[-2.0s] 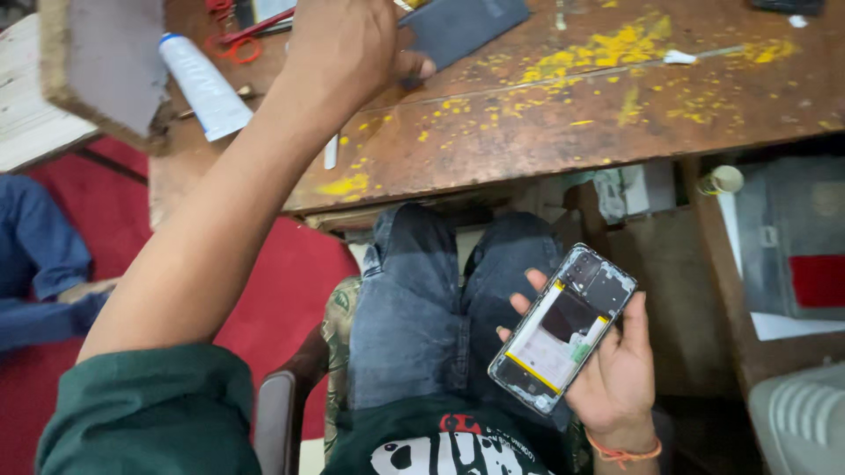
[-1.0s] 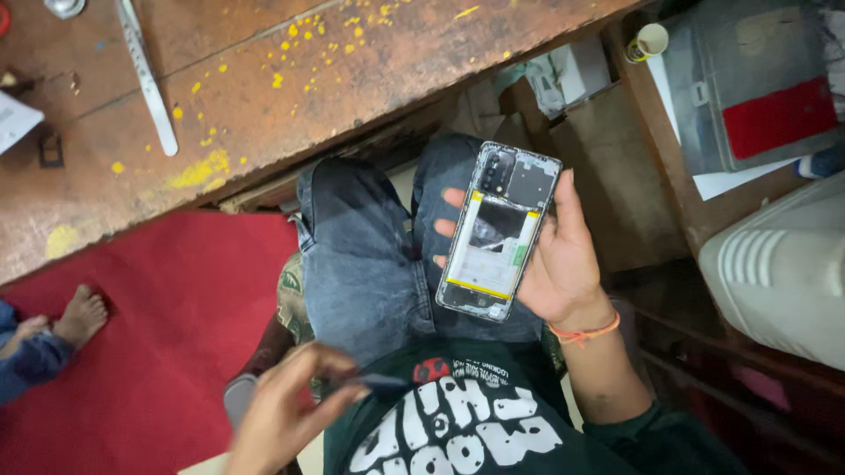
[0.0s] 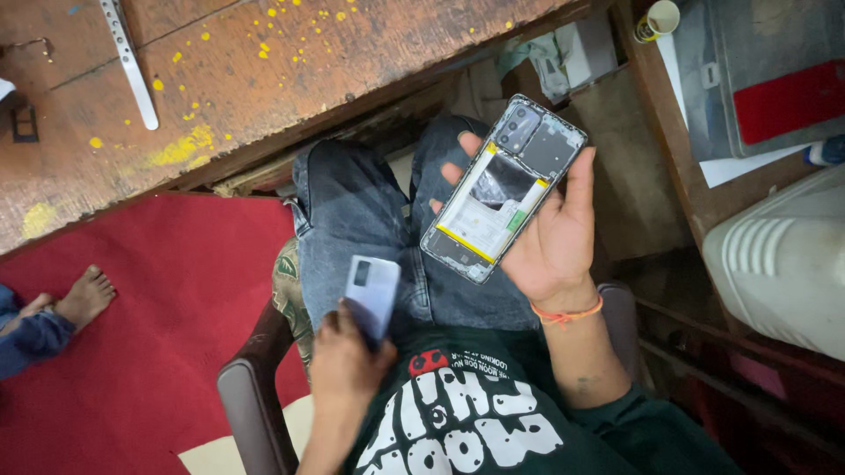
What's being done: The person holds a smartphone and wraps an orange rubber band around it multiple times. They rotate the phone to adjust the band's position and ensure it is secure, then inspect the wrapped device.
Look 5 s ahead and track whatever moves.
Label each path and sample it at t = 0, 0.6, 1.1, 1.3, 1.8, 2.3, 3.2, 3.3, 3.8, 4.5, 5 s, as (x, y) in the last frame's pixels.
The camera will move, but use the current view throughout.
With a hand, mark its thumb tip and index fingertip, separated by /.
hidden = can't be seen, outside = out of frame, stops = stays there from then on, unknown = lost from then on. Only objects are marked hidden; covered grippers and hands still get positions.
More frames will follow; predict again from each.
smartphone: (504, 189) (464, 221) (460, 220) (460, 220) (460, 219) (460, 219) (456, 223) (456, 224) (495, 214) (505, 230) (505, 232)
blue phone back cover: (368, 306) (466, 219) (462, 219) (460, 220) (460, 219) (460, 219) (456, 223) (456, 224) (495, 216) (506, 232) (506, 234)
left hand: (381, 336)/(330, 293) (462, 289)/(379, 212) (466, 284)/(391, 210) (464, 284)/(392, 210) (463, 286)/(398, 214) (464, 288)/(396, 214) (453, 296)/(390, 222) (453, 296)/(390, 222) (384, 302)/(363, 245) (447, 322)/(432, 332) (441, 322)/(436, 331)
right hand: (595, 152)/(500, 124) (554, 178)/(448, 151) (546, 179)/(442, 156) (545, 178)/(441, 155) (542, 179)/(440, 156) (548, 183)/(438, 159) (482, 216)/(428, 171) (479, 215)/(426, 171) (534, 209)/(500, 154) (574, 219)/(542, 170) (571, 222)/(543, 174)

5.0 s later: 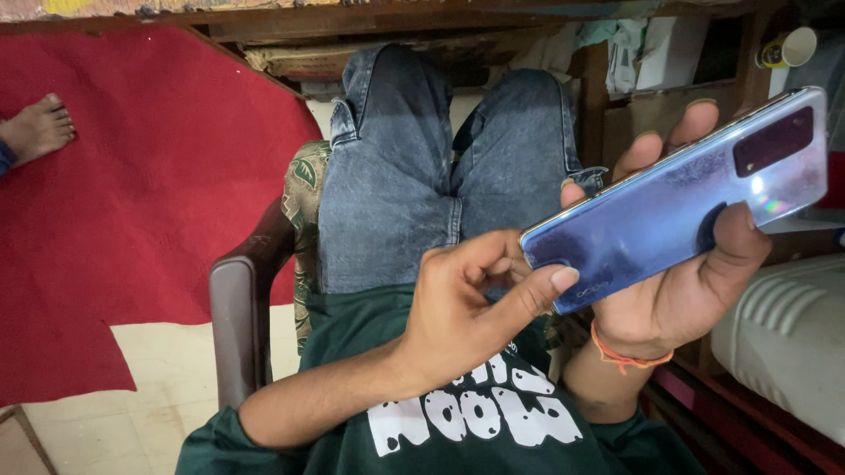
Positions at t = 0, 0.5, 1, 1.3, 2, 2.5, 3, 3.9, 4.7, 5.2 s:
smartphone: (673, 205) (673, 199) (691, 229) (705, 251) (726, 270) (615, 285) (587, 284) (559, 289) (537, 276) (542, 270)
blue phone back cover: (673, 207) (673, 201) (694, 236) (707, 260) (651, 278) (614, 290) (586, 290) (555, 294) (537, 278) (542, 274)
left hand: (564, 279)/(541, 287) (521, 236)/(541, 233) (541, 297)/(545, 272) (545, 312)/(551, 277) (552, 311)/(553, 273) (551, 320)/(556, 279) (572, 309)/(588, 261) (551, 294)/(548, 267) (552, 269)/(514, 232) (560, 270)/(577, 222)
right hand: (743, 217)/(730, 157) (725, 212)/(730, 130) (750, 257)/(761, 170) (760, 276)/(789, 187) (703, 281)/(726, 245) (622, 299)/(624, 261) (586, 308)/(585, 267) (545, 312)/(560, 276) (518, 303)/(525, 275) (512, 292)/(519, 242)

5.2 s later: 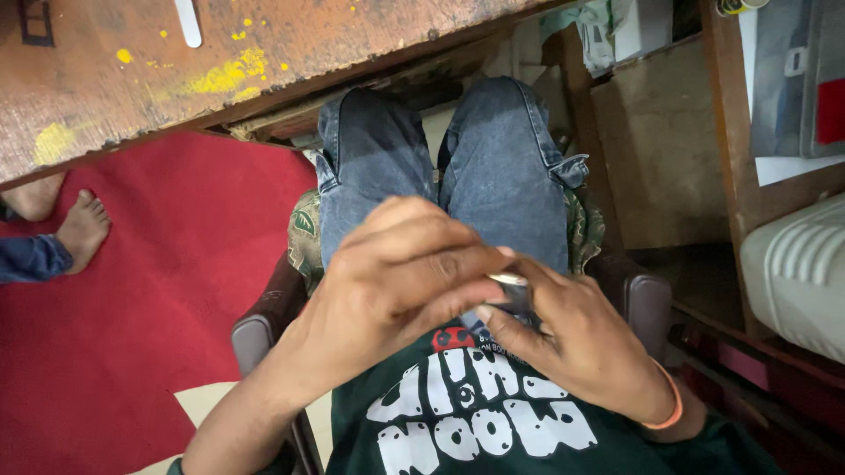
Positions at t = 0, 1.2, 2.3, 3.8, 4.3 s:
smartphone: (499, 296) (459, 273) (496, 271) (531, 276) (504, 274)
left hand: (500, 300)/(503, 253) (432, 283)/(403, 246) (443, 296)/(424, 268) (507, 288)/(497, 259) (441, 300)/(443, 276)
right hand: (484, 316)/(486, 264) (510, 289)/(533, 264) (549, 279)/(557, 243) (520, 284)/(532, 250) (559, 259)/(561, 236)

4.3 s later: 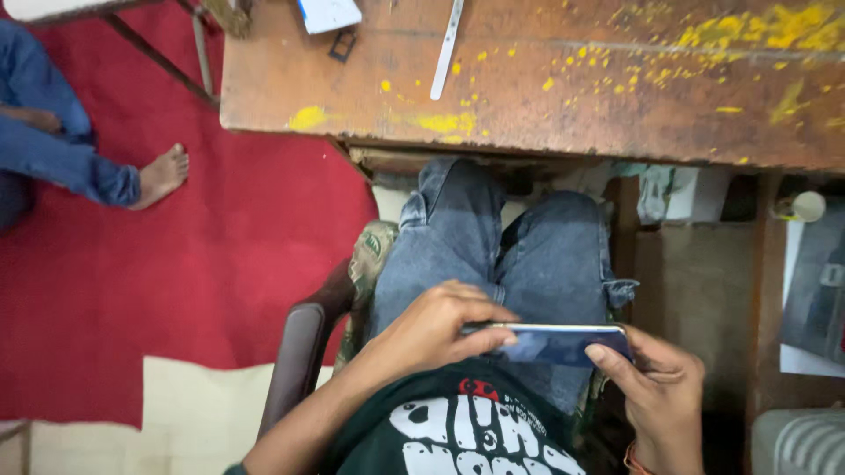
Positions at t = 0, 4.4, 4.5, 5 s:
smartphone: (552, 343) (562, 302) (554, 307) (558, 344)
orange rubber band: hidden hidden (481, 70) (547, 303)
left hand: (504, 343)/(507, 325) outside (446, 102)/(444, 95) (533, 306)/(535, 297)
right hand: (595, 348)/(600, 330) (566, 307)/(564, 280) (560, 312)/(555, 286) (594, 335)/(548, 299)

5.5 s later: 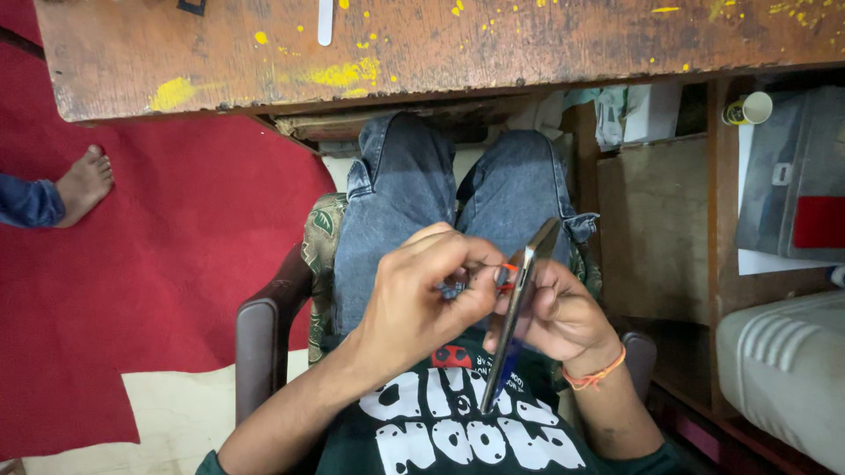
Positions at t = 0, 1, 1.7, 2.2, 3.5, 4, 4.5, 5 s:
smartphone: (518, 314) (478, 313) (544, 262) (502, 252) (513, 259) (488, 285) (490, 273) (482, 264)
orange rubber band: (508, 276) (473, 252) (457, 282) (514, 258) (513, 270) (486, 269) (496, 260) (485, 249)
left hand: (489, 276)/(490, 263) (455, 249)/(510, 231) (291, 341)/(288, 324) (525, 299)/(517, 226) (494, 286)/(471, 213) (464, 300)/(446, 281) (459, 259)/(460, 250) (447, 238)/(448, 235)
right hand: (553, 296)/(508, 286) (483, 320)/(466, 308) (563, 256)/(537, 226) (522, 279)/(514, 236) (523, 270)/(533, 236) (498, 272)/(489, 253) (494, 270)/(499, 249) (481, 258)/(514, 257)

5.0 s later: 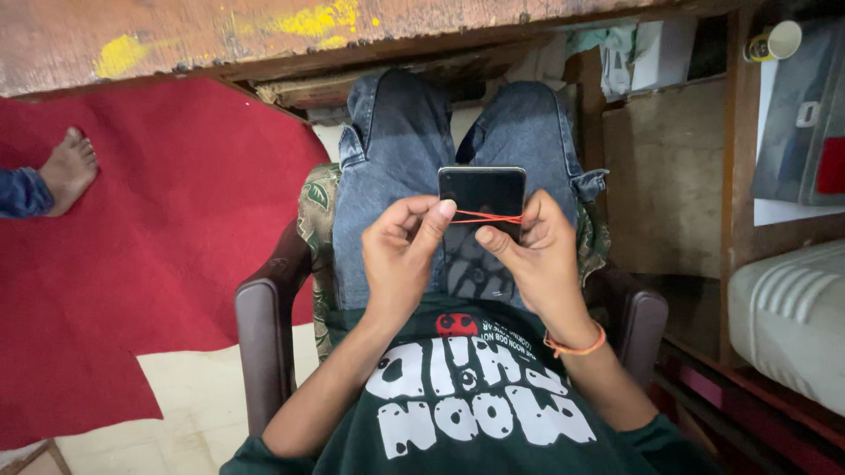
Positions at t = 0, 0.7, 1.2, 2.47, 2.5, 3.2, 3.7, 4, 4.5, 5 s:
smartphone: (482, 234) (495, 230) (505, 256) (513, 240) (509, 239) (501, 235) (495, 243) (491, 231) (493, 223) (487, 223)
orange rubber band: (485, 218) (495, 203) (500, 231) (520, 226) (517, 224) (513, 236) (496, 242) (497, 237) (499, 225) (491, 222)
left hand: (444, 208)/(446, 206) (464, 231)/(464, 193) (478, 244)/(469, 235) (459, 271)/(490, 202) (474, 271)/(492, 197) (512, 246)/(498, 217) (493, 255)/(479, 230) (464, 259)/(462, 217) (455, 233)/(456, 209) (452, 228)/(452, 205)
right hand: (481, 228)/(516, 225) (504, 205)/(507, 188) (524, 232)/(500, 221) (551, 243)/(555, 224) (545, 245)/(550, 225) (518, 240)/(518, 198) (495, 253)/(500, 196) (495, 245)/(530, 208) (495, 227)/(545, 208) (497, 226)/(511, 204)

